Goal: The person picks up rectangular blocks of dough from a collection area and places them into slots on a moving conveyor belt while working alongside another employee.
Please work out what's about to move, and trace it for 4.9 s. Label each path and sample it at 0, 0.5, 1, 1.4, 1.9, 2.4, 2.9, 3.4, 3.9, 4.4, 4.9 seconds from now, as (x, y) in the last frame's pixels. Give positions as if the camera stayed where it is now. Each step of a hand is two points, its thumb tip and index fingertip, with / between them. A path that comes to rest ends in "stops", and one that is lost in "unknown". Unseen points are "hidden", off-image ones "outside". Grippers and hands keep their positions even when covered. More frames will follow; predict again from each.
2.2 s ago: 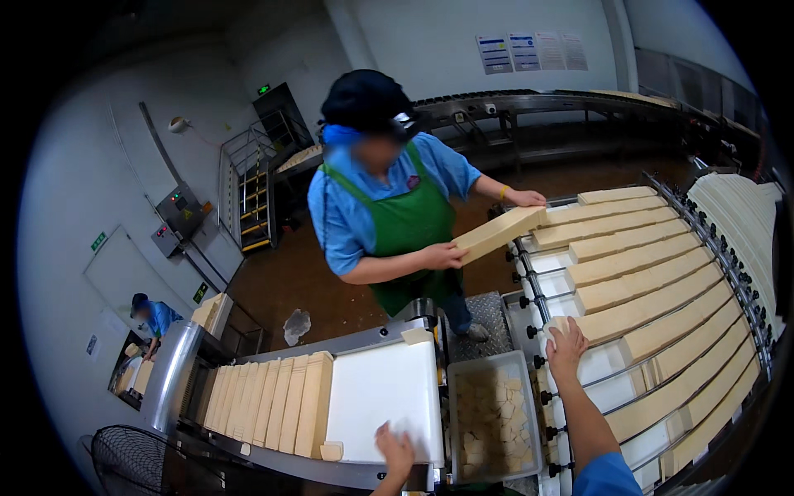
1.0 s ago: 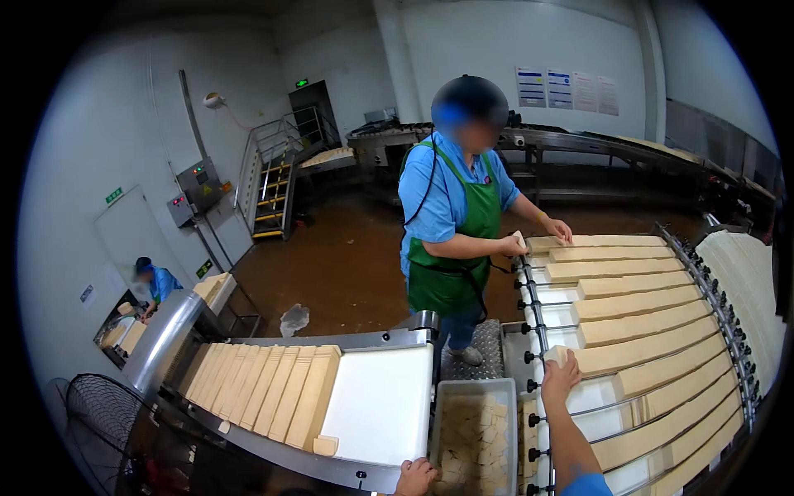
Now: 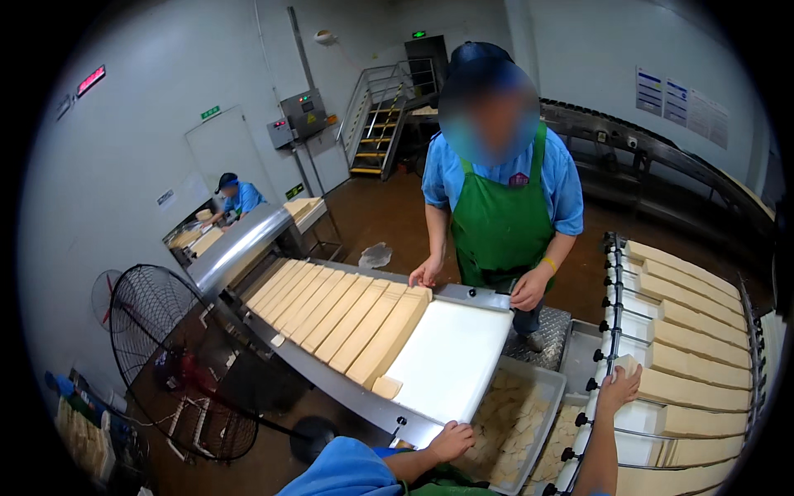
long dough block: (368, 326) (368, 326) (368, 326) (368, 326) (382, 320) (384, 326) (463, 359) (597, 469) outside outside outside
left hand: (467, 447)/(470, 444) (469, 450)/(473, 446) (471, 453)/(475, 449) (394, 396)/(377, 382) (383, 378)/(360, 362) (388, 387)/(363, 368) (420, 397)/(412, 370) (522, 473)/(549, 445) outside outside outside
right hand: (613, 380)/(619, 369) (618, 379)/(621, 373) (619, 378)/(623, 369) (606, 378)/(608, 379) (453, 371)/(455, 359) (401, 305)/(417, 293) (487, 344)/(519, 345) (637, 480)/(643, 493) outside outside outside

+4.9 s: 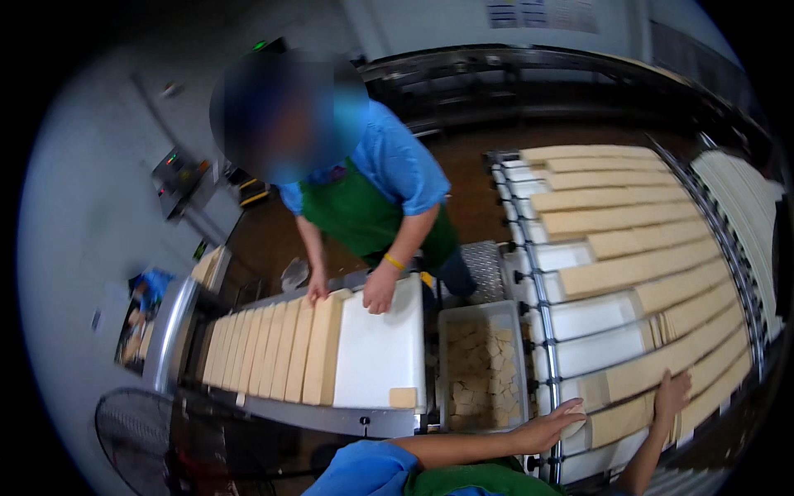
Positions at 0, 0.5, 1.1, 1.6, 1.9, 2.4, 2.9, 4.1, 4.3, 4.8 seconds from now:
long dough block: (627, 418) (662, 362) hidden hidden hidden hidden hidden hidden hidden hidden
long dough block: (299, 350) (299, 350) (324, 352) (329, 344) (332, 352) (371, 345) (511, 352) (600, 341) (596, 349) (619, 340)
small dough scrap: hidden hidden hidden hidden hidden hidden hidden (546, 359) (519, 362) hidden
left hand: (552, 430)/(582, 413) (462, 394)/(462, 385) (329, 403)/(303, 397) (341, 394)/(315, 386) (344, 400)/(318, 390) (358, 398)/(338, 381) (455, 381)/(445, 342) (543, 366)/(546, 346) (511, 370)/(513, 352) (394, 400)/(394, 395)
right hand: (667, 375)/(688, 370) (593, 352)/(606, 331) (401, 377)/(395, 364) (345, 339)/(351, 318) (317, 317)/(325, 298) (376, 317)/(405, 300) (574, 333)/(603, 339) (627, 318)/(653, 314) (627, 324)/(649, 311) (503, 374)/(501, 370)

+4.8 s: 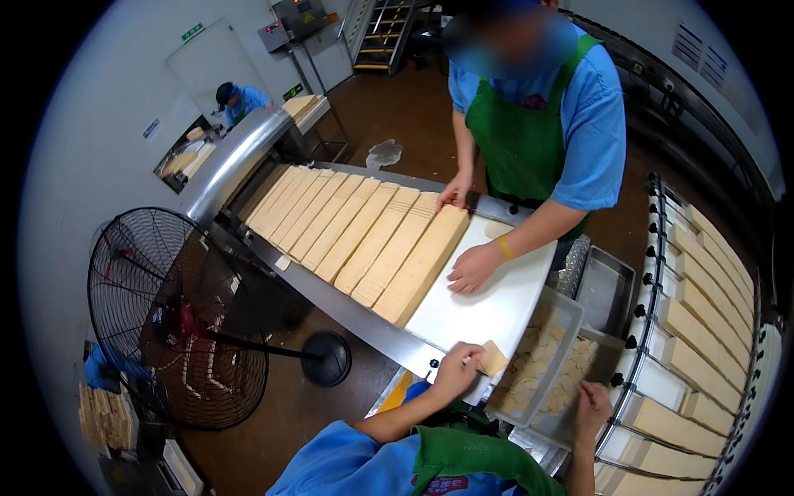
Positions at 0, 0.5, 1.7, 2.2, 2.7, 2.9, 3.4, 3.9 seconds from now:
long dough block: (397, 248) (416, 255) (429, 269) (517, 308) (630, 361) (638, 371) (647, 378) (658, 383)
left hand: (477, 356)/(479, 350) (383, 299)/(367, 289) (404, 314)/(385, 289) (462, 332)/(460, 297) (601, 363)/(628, 328) (607, 370)/(635, 337) (622, 374)/(643, 363) (564, 363)/(579, 343)
right hand: (582, 390)/(585, 386) (444, 347)/(442, 340) (447, 226)/(469, 219) (559, 293)/(588, 307) (670, 380)/(666, 394) (679, 385)/(672, 395) (677, 377)/(687, 390) (633, 377)/(658, 368)

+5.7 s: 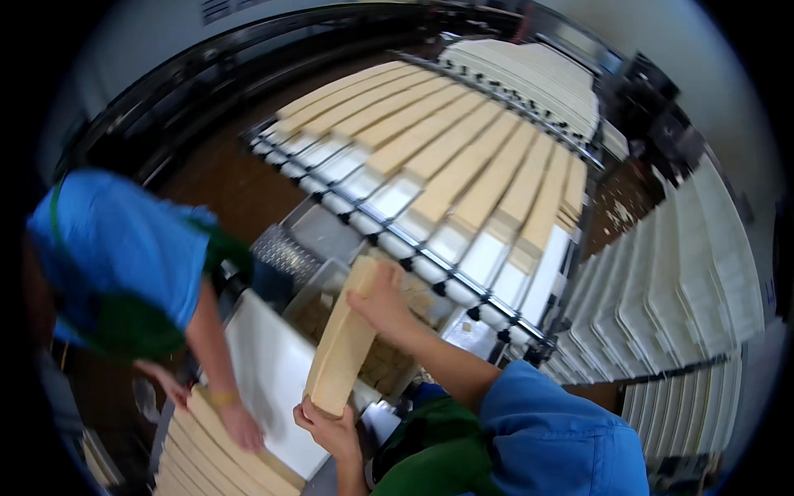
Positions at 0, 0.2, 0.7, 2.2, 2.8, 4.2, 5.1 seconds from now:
long dough block: (345, 337) (489, 292) (556, 282) (560, 247) hidden hidden hidden
long dough block: hidden hidden hidden (238, 445) (235, 436) (453, 303) (482, 265)
left hand: (347, 403)/(309, 393) (444, 364)/(444, 343) (521, 364)/(540, 352) (356, 391)/(337, 389) (302, 458)/(279, 476) (431, 360)/(400, 329) (479, 307)/(467, 277)
right hand: (354, 293)/(382, 261) (516, 253)/(537, 244) (556, 237)/(558, 241) (414, 296)/(405, 280) (260, 393)/(247, 368) (485, 250)/(497, 248) (494, 232)/(505, 209)

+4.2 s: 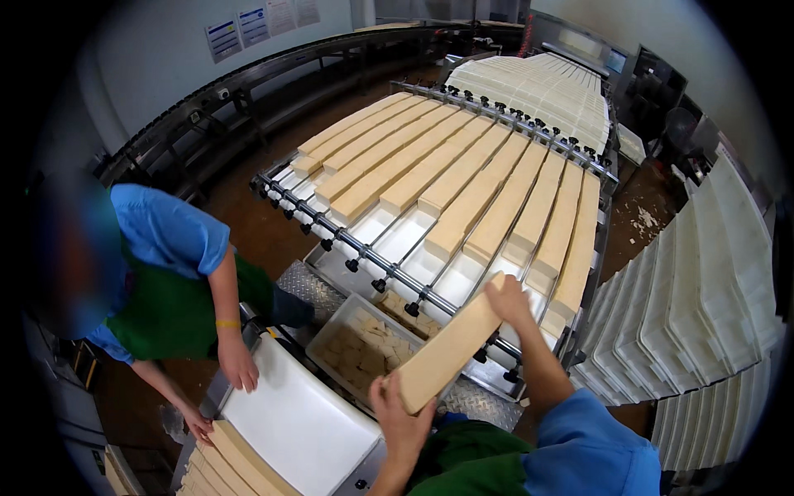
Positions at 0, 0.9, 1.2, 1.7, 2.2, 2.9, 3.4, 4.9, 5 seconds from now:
long dough block: (453, 343) (486, 301) (499, 285) (498, 284) (498, 284) (498, 284) (498, 284) hidden hidden
long dough block: (246, 474) (246, 474) (246, 474) (246, 474) (246, 474) (246, 474) (246, 474) (308, 408) (320, 406)
short dough stack: hidden hidden hidden hidden (530, 296) (536, 278) hidden hidden hidden
left hand: (429, 400)/(397, 373) (482, 345)/(468, 316) (456, 347)/(444, 316) (343, 441)/(334, 451) (364, 411)/(347, 403) (364, 425)/(362, 418) (366, 429)/(360, 420) (346, 468)/(311, 467) (341, 459)/(308, 457)
right hand: (489, 285)/(504, 281) (496, 266)/(506, 241) (477, 327)/(483, 286) (478, 339)/(480, 303) (528, 308)/(539, 285) (533, 298)/(545, 268) (539, 282)/(537, 252) (280, 386)/(284, 351) (295, 371)/(311, 338)

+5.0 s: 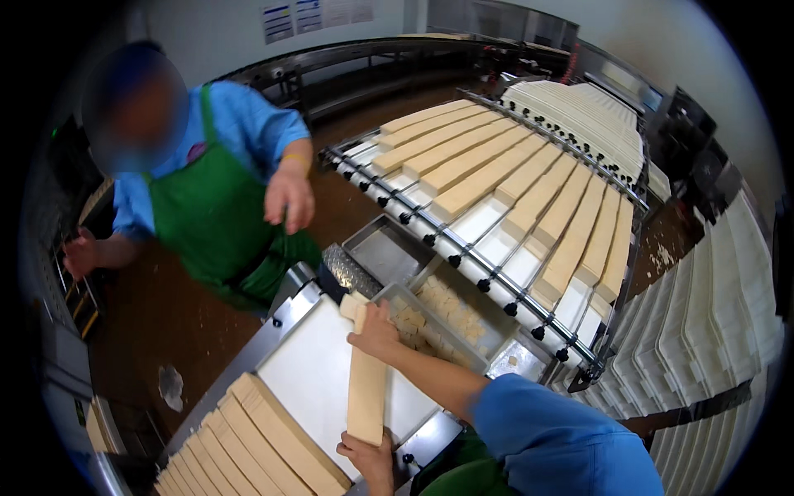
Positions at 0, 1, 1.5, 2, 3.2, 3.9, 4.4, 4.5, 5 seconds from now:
long dough block: (367, 378) (450, 235) (467, 230) (472, 222) hidden hidden hidden hidden hidden
long dough block: (290, 434) (290, 434) (290, 434) (290, 434) (312, 411) (342, 397) (415, 329) (453, 310) (496, 288)
left hand: (382, 435)/(346, 430) (427, 261)/(422, 237) (458, 270)/(449, 252) (488, 258)/(482, 246) (378, 451)/(350, 470) (391, 443)/(352, 450) (404, 399)/(366, 385) (432, 375)/(396, 351) (488, 331)/(462, 295)
right hand: (351, 338)/(372, 307) (454, 218)/(466, 208) (470, 239)/(469, 232) (508, 236)/(529, 226) (345, 357)/(337, 328) (302, 360)/(304, 325) (427, 282)/(454, 259) (478, 260)/(501, 250) (525, 242)/(533, 245)

